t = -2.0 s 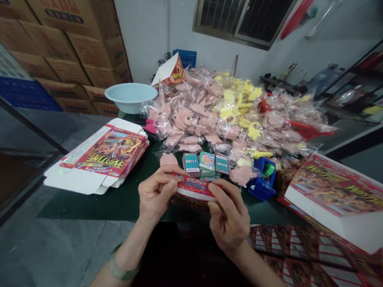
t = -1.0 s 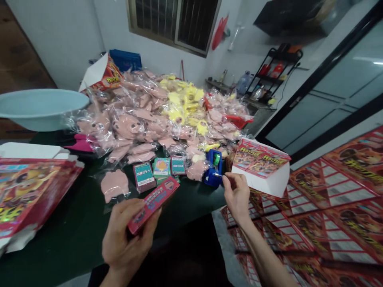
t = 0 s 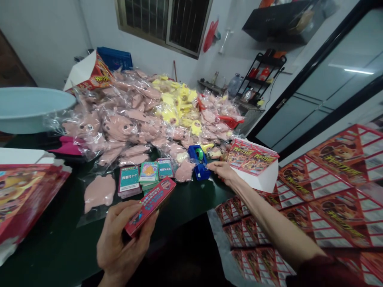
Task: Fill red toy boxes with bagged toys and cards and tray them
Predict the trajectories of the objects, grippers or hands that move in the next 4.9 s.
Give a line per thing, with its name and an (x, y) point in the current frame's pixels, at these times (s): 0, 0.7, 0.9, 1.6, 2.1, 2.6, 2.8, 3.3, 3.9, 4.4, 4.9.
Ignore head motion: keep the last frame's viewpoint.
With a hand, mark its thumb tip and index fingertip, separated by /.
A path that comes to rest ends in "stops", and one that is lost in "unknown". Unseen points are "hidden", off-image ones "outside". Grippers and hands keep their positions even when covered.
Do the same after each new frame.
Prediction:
red toy box: (151, 207) (152, 206) (151, 206) (153, 206) (152, 204) (154, 203) (155, 203) (153, 207) (260, 167) (254, 163) hidden
left hand: (151, 211)/(142, 205) (151, 211)/(141, 206) (151, 211)/(140, 206) (148, 212)/(141, 207) (148, 212)/(137, 201) (149, 216)/(148, 203) (144, 220)/(154, 204) (150, 216)/(157, 205) (174, 210)/(180, 194) (232, 197)/(242, 184) (212, 210)/(220, 195)
right hand: (207, 164)/(208, 167) (211, 160)/(209, 161) (212, 166)/(213, 172) (208, 192)/(208, 196) (170, 207)/(181, 181) (156, 206)/(172, 193) (156, 207)/(174, 185) (179, 207)/(178, 184) (286, 169)/(280, 160) (277, 160)/(274, 156) unknown

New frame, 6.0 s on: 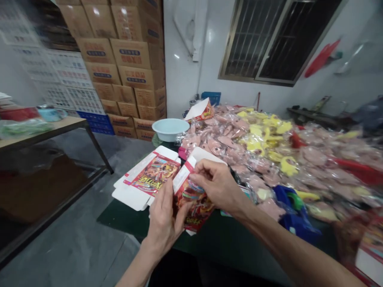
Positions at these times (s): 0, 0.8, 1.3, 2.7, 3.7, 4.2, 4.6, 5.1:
red toy box: (194, 199) (241, 217) (254, 221) (266, 227) (256, 223) stops
left hand: (186, 202)/(175, 178) (232, 217)/(224, 201) unknown
right hand: (192, 175)/(197, 181) (263, 213)/(272, 200) (282, 222)/(276, 216) (291, 229)/(282, 221) (310, 217)/(312, 225) (315, 215)/(312, 220) unknown

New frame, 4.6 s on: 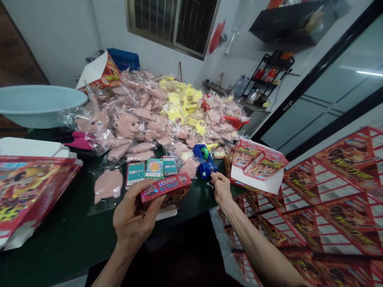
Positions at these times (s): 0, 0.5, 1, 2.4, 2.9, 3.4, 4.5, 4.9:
red toy box: (166, 192) (165, 192) (166, 197) (138, 265) hidden hidden (155, 223) (149, 206)
pink toy in clear bag: (141, 147) (141, 147) (141, 147) (141, 147) (136, 150) (162, 125) (161, 156) (161, 168)
left hand: (159, 196)/(150, 183) (159, 196)/(149, 183) (160, 202)/(170, 190) outside/(129, 239) unknown

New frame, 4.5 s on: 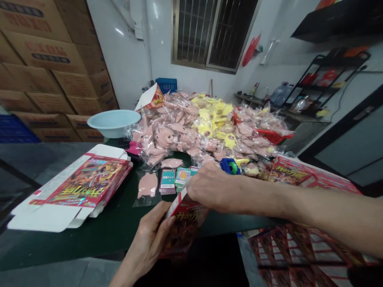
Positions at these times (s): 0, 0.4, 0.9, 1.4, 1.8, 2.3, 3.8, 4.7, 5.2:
red toy box: (183, 223) (179, 207) (169, 211) (141, 213) (128, 217) (114, 223) (132, 222) (180, 221) (172, 219)
pink toy in clear bag: (190, 164) (189, 176) hidden hidden hidden hidden hidden hidden hidden
small teal cards: hidden hidden hidden hidden hidden (197, 173) (186, 179) (182, 201) hidden
left hand: (174, 216)/(181, 210) (157, 208)/(165, 193) (160, 217)/(155, 211) (138, 215)/(128, 208) (125, 221)/(117, 220) (109, 228)/(99, 226) (123, 228)/(118, 222) (171, 225)/(172, 213) (166, 221)/(160, 204)
right hand: (193, 191)/(201, 200) (200, 155)/(190, 132) (215, 197)/(210, 188) (217, 188)/(213, 188) (203, 181)/(202, 185) (203, 173)/(199, 171) (183, 183)/(188, 186) (196, 202)/(186, 200) (183, 218)/(180, 194)

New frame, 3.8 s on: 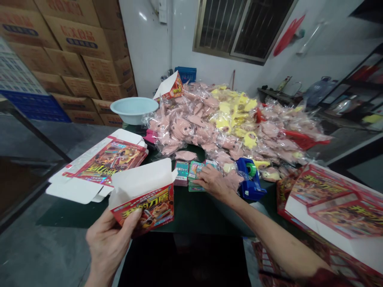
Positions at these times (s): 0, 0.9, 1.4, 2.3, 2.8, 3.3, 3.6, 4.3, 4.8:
red toy box: (147, 207) (193, 216) (187, 213) (193, 203) (194, 200) (195, 202) (192, 201) (191, 199) (193, 198)
small teal cards: (199, 174) (201, 198) hidden hidden hidden hidden hidden hidden hidden
left hand: (138, 212)/(134, 205) (184, 218)/(185, 206) (179, 212)/(175, 195) (173, 192)/(174, 184) (171, 193)/(174, 196) (178, 197)/(178, 194) (176, 198)/(179, 196) (187, 202)/(182, 195) (190, 203)/(182, 195)
right hand: (196, 177)/(201, 181) (216, 201)/(207, 198) (199, 214)/(199, 190) (218, 196)/(214, 189) (217, 207)/(212, 196) (214, 204)/(212, 193) (216, 208)/(208, 199) (240, 203)/(242, 189) (258, 180)/(259, 185)

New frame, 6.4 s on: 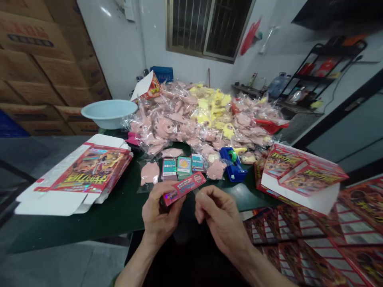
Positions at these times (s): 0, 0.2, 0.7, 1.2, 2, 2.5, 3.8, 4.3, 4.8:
red toy box: (183, 191) (184, 192) (185, 187) (216, 203) (307, 158) (304, 163) (281, 164) stops
red toy box: (87, 169) (87, 169) (87, 169) (87, 169) (87, 169) (87, 169) (171, 189) (214, 196) (191, 176)
left hand: (182, 197)/(174, 191) (183, 199)/(178, 190) (180, 194)/(187, 183) (195, 206)/(212, 196) (268, 204)/(276, 193) (268, 213)/(281, 194) (161, 179)/(162, 174) (212, 192)/(206, 189) (188, 178)/(180, 176)
right hand: (202, 194)/(203, 208) (192, 191)/(194, 205) (178, 200)/(182, 216) (224, 209)/(216, 187) (311, 161)/(304, 150) (285, 160)/(298, 143) (176, 162)/(178, 161) (206, 169)/(209, 166) (207, 164)/(213, 155)

